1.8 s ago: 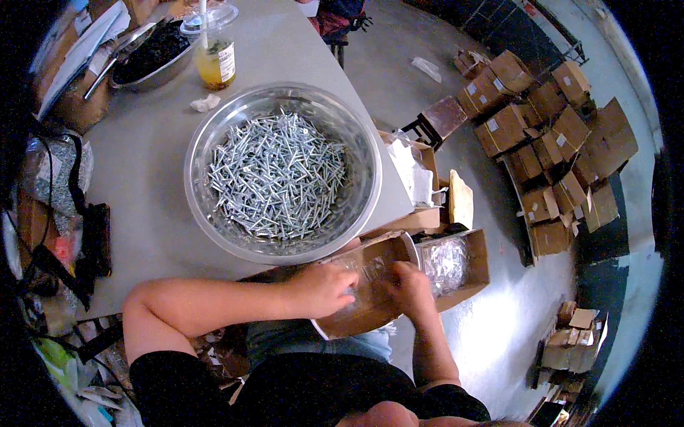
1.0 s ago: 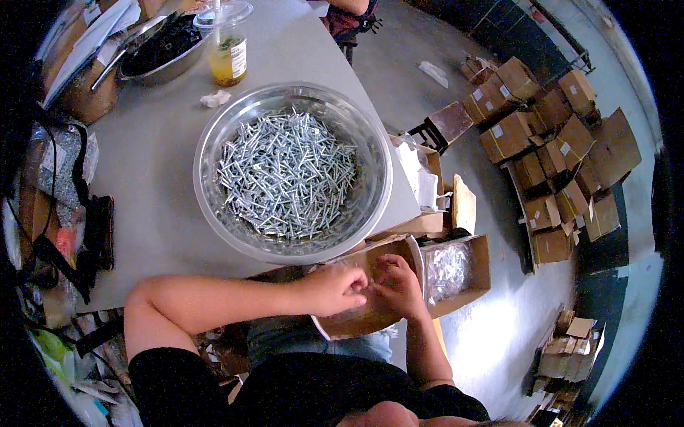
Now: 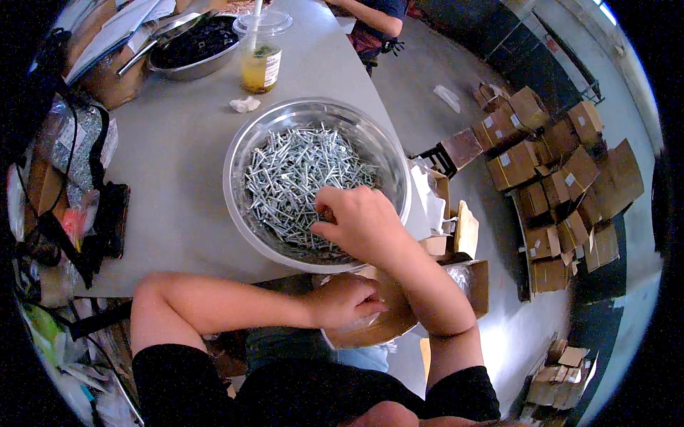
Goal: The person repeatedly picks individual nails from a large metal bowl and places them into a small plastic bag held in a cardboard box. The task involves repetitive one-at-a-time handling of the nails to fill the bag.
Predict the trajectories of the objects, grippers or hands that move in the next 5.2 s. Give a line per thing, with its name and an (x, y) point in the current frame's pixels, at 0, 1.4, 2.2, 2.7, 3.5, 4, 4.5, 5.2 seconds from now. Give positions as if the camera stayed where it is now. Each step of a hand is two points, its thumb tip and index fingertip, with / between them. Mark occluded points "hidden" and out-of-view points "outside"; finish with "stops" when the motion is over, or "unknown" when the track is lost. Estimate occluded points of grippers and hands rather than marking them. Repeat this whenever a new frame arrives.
small clear plastic bag: (374, 303) (375, 306) (371, 317) (389, 303) (452, 281) (448, 276) (456, 265) hidden
left hand: (382, 309)/(371, 303) (379, 318)/(368, 310) (380, 344)/(377, 325) (382, 303)/(380, 297) (262, 84)/(235, 68) (225, 64)/(224, 84) (454, 294)/(449, 273) (329, 204)/(309, 192)
right hand: (323, 225)/(329, 211) (387, 302)/(392, 290) (371, 326)/(376, 317) (386, 302)/(393, 300) (453, 281)/(457, 282) (453, 274)/(455, 273) (475, 268)/(478, 246) (395, 285)/(399, 279)

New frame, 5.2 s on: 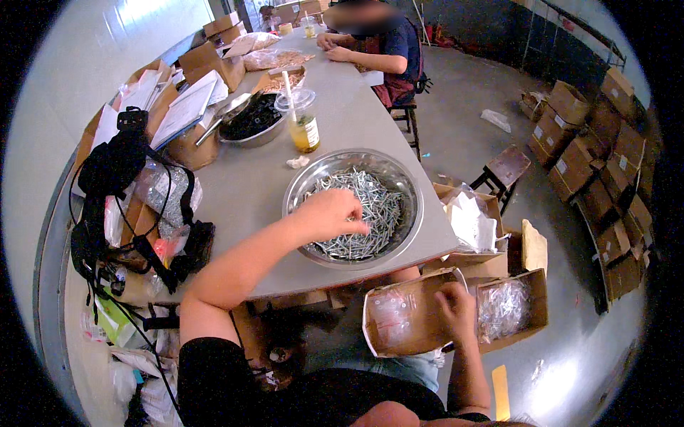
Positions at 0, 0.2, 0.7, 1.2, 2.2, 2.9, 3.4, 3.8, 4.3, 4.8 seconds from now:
silver nail: hidden hidden hidden hidden hidden (416, 281) (413, 305) (418, 297) hidden hidden
left hand: (365, 226)/(351, 220) (359, 240)/(356, 231) (395, 317)/(403, 304) (407, 322)/(416, 304) (415, 319)/(420, 316) (417, 315)/(421, 310) (416, 322)/(409, 313) (409, 321)/(409, 306) (409, 322)/(408, 308) (410, 326)/(420, 286)
right hand: (437, 297)/(441, 292) (411, 323)/(416, 307) (413, 320)/(416, 316) (420, 323)/(421, 321) (368, 252)/(367, 245) (430, 280)/(427, 276) (425, 306)/(423, 299) (426, 300)/(424, 293) (402, 306)/(402, 298) (400, 314)/(400, 300)

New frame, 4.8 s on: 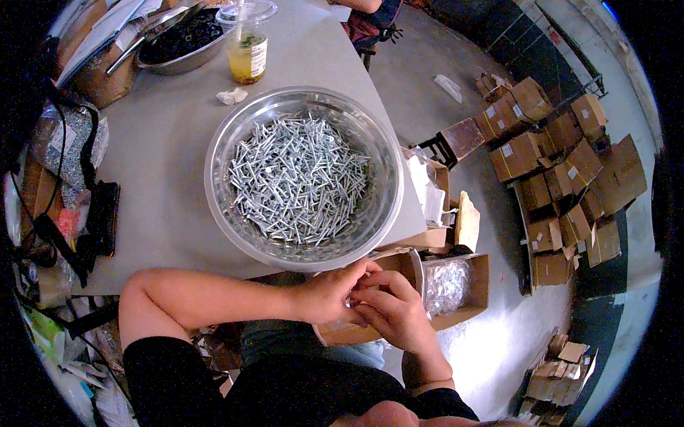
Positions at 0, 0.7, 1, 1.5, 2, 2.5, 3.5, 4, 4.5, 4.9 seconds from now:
small clear plastic bag: (353, 302) (370, 292) (375, 293) (386, 279) (377, 292) (444, 283) hidden hidden hidden hidden
small clear plastic bag: hidden hidden hidden hidden hidden hidden (370, 295) (358, 303) (361, 296) (360, 297)
left hand: (366, 320)/(378, 274) (369, 300)/(377, 283) (360, 303)/(371, 288) (374, 310)/(384, 262) (368, 294)/(367, 289) (367, 292)/(371, 283) (364, 301)/(373, 286) (362, 309)/(357, 303) (372, 308)/(366, 300) (372, 315)/(363, 306)
right hand: (358, 310)/(359, 296) (383, 299)/(395, 291) (393, 293)/(405, 284) (397, 287)/(403, 282) (382, 297)/(389, 292) (434, 288)/(439, 282) (373, 292)/(388, 277) (318, 230)/(306, 205) (321, 229)/(311, 218) (321, 233)/(323, 225)

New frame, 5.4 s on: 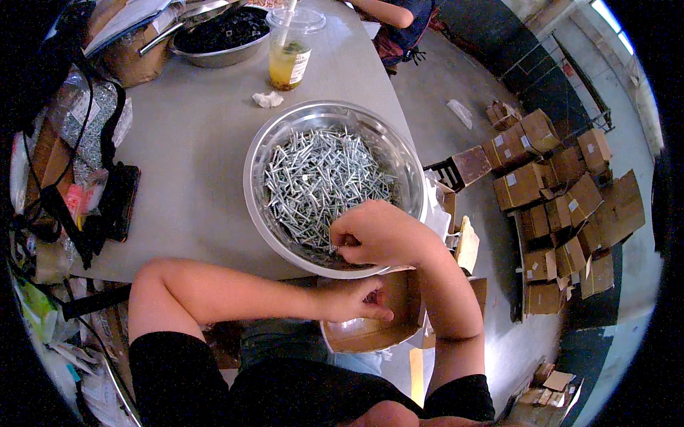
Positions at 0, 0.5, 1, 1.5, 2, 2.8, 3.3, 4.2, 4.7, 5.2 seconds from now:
small clear plastic bag: (373, 298) (370, 295) (374, 287) (376, 287) (372, 302) (386, 300) (439, 299) hidden hidden hidden
small clear plastic bag: hidden hidden hidden hidden hidden hidden hidden (383, 314) (372, 310) (372, 300)
silver nail: (345, 242) (340, 248) (364, 257) (375, 266) (377, 301) hidden hidden hidden hidden hidden
left hand: (388, 322)/(375, 305) (392, 315)/(384, 292) (396, 305)/(381, 289) (392, 306)/(393, 281) (393, 325)/(393, 301) (383, 301)/(380, 293) (376, 303)/(379, 296) (374, 313)/(374, 307) (384, 307)/(384, 293) (383, 312)/(381, 305)
right hand: (347, 250)/(345, 244) (353, 246)/(352, 243) (374, 259)/(372, 254) (380, 277)/(377, 264) (381, 310)/(380, 293) (390, 302)/(396, 296) (430, 305)/(436, 297) (393, 311)/(395, 304) (364, 283)/(359, 258) (389, 279)/(378, 268)

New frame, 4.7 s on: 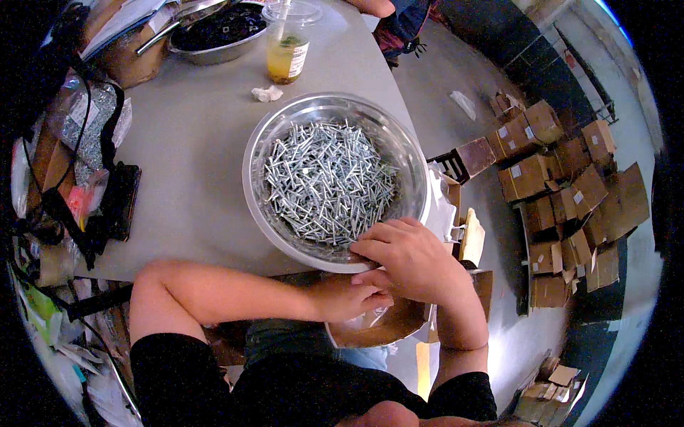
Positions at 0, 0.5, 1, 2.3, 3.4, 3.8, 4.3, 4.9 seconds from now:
small clear plastic bag: hidden hidden hidden hidden (371, 296) (381, 284) (381, 283) (376, 298)
silver nail: hidden (372, 255) (388, 285) hidden hidden hidden hidden hidden
left hand: (389, 301)/(389, 287) (388, 306)/(385, 299) (396, 314)/(395, 293) (386, 297)/(384, 291) (378, 300)/(383, 289) (375, 307)/(380, 293) (381, 313)/(379, 309) (385, 308)/(389, 306)
right hand: (367, 277)/(362, 252) (393, 273)/(381, 262) (405, 294)/(402, 279) (397, 304)/(401, 299) (370, 308)/(374, 301) (386, 310)/(389, 304) (403, 268)/(408, 248) (361, 281)/(364, 240)

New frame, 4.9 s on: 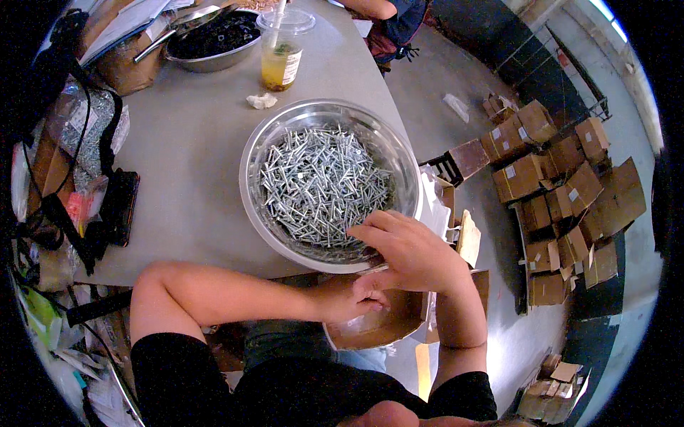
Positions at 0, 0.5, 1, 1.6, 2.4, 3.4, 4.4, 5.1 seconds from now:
small clear plastic bag: (373, 299) (374, 289) (375, 283) (380, 285) (371, 305) (395, 298) hidden hidden
silver nail: hidden (355, 253) (390, 266) (405, 290) hidden hidden hidden hidden
left hand: (382, 309)/(386, 307) (384, 309)/(380, 304) (387, 308)/(378, 303) (383, 319)/(380, 310) (384, 333)/(379, 314) (378, 298)/(375, 293) (377, 309)/(381, 287) (374, 307)/(376, 303)
right hand: (357, 282)/(359, 242) (379, 273)/(369, 257) (409, 272)/(408, 266) (412, 297)/(414, 291) (382, 319)/(381, 304) (411, 297)/(411, 292) (380, 306)/(391, 286) (366, 280)/(371, 235)

